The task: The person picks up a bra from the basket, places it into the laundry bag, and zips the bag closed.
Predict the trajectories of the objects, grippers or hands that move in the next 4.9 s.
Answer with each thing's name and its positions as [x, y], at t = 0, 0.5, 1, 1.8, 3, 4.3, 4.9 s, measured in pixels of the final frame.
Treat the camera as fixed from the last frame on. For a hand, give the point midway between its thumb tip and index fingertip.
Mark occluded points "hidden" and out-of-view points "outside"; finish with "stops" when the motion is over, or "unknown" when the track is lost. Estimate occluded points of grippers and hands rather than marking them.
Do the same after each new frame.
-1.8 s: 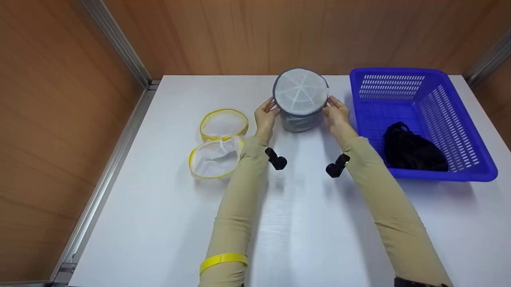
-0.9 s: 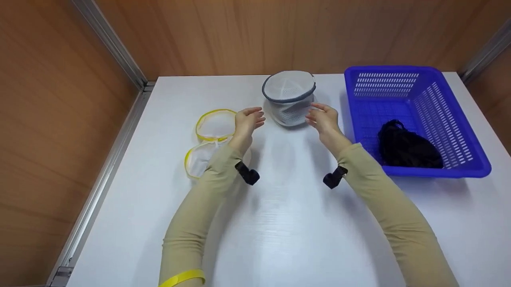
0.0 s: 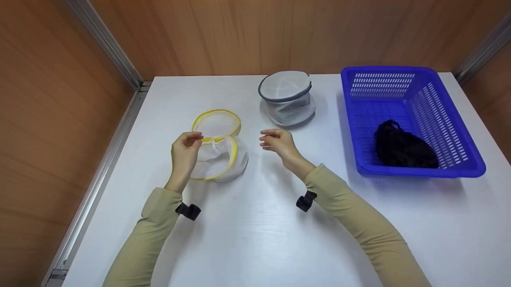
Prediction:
yellow-trimmed mesh laundry bag: [218, 151] [218, 151] [213, 153] [221, 157] [260, 174] [290, 178] [293, 178]
left hand: [196, 137] [174, 147] [179, 156] [193, 162] [235, 175] [259, 174] [265, 168]
right hand: [259, 137] [242, 146] [235, 147] [241, 155] [283, 180] [323, 184] [327, 181]

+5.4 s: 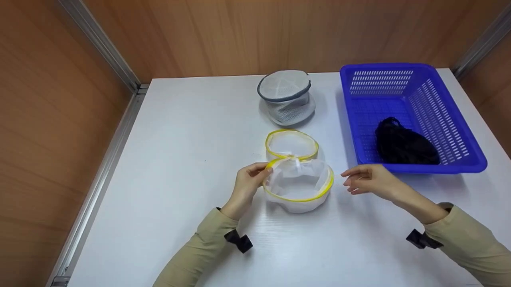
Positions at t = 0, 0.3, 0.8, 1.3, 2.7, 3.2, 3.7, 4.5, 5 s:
black lace bra: [405, 145] [405, 145] [405, 145] [392, 143] hidden hidden hidden [392, 107] [386, 100]
right hand: [343, 179] [353, 168] [376, 143] [386, 140] unknown

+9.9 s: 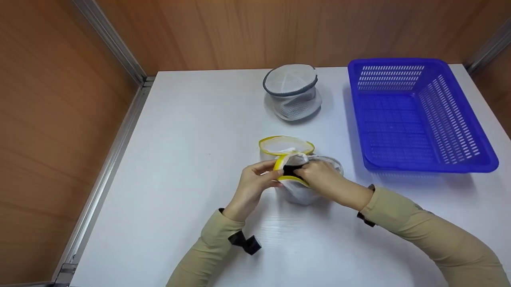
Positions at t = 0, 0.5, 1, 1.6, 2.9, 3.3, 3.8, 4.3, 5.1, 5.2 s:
yellow-trimmed mesh laundry bag: [295, 177] [294, 176] [298, 175] [301, 172] [301, 171] [302, 171] [302, 167] [305, 168] [309, 173] [309, 173]
black lace bra: [291, 171] [292, 172] [302, 180] [306, 183] stops
left hand: [279, 168] [273, 168] [270, 169] [263, 161] [262, 151] [263, 148] [265, 142] [269, 143] [271, 155] [272, 157]
right hand: [292, 176] [285, 179] [295, 174] [315, 138] [312, 146] [316, 143] [319, 135] [326, 136] [330, 145] [330, 147]

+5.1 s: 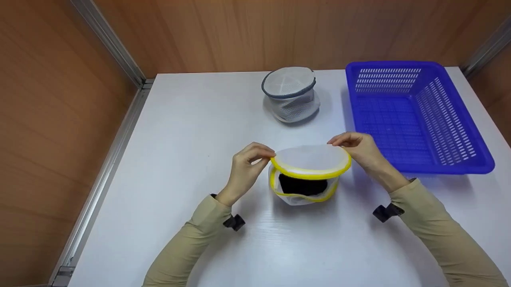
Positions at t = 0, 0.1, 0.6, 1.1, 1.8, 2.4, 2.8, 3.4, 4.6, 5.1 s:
yellow-trimmed mesh laundry bag: [307, 175] [308, 175] [306, 182] [305, 184] [305, 184] [304, 187] [305, 189] [307, 188] [310, 185] [306, 187]
left hand: [270, 156] [270, 159] [273, 169] [269, 165] [276, 151] [285, 156] [287, 159] [281, 160] [270, 168] [269, 167]
right hand: [328, 147] [329, 149] [328, 154] [321, 151] [304, 159] [304, 161] [305, 163] [310, 164] [321, 161] [317, 163]

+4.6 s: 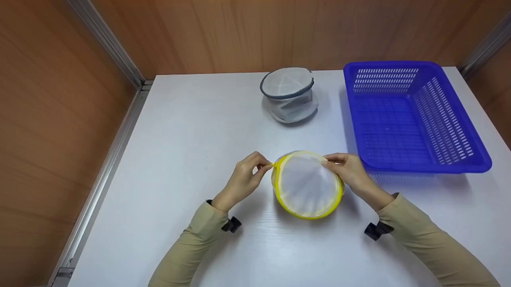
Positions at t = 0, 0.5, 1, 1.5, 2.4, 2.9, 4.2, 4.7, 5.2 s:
yellow-trimmed mesh laundry bag: [308, 185] [304, 187] [302, 181] [300, 177] [301, 184] [307, 181] [311, 176] [305, 178] [301, 174]
left hand: [268, 168] [267, 167] [270, 154] [273, 146] [276, 153] [267, 160] [266, 177] [261, 169] [263, 155]
right hand: [319, 161] [316, 164] [303, 149] [290, 146] [292, 154] [306, 150] [319, 147] [319, 152] [308, 141]

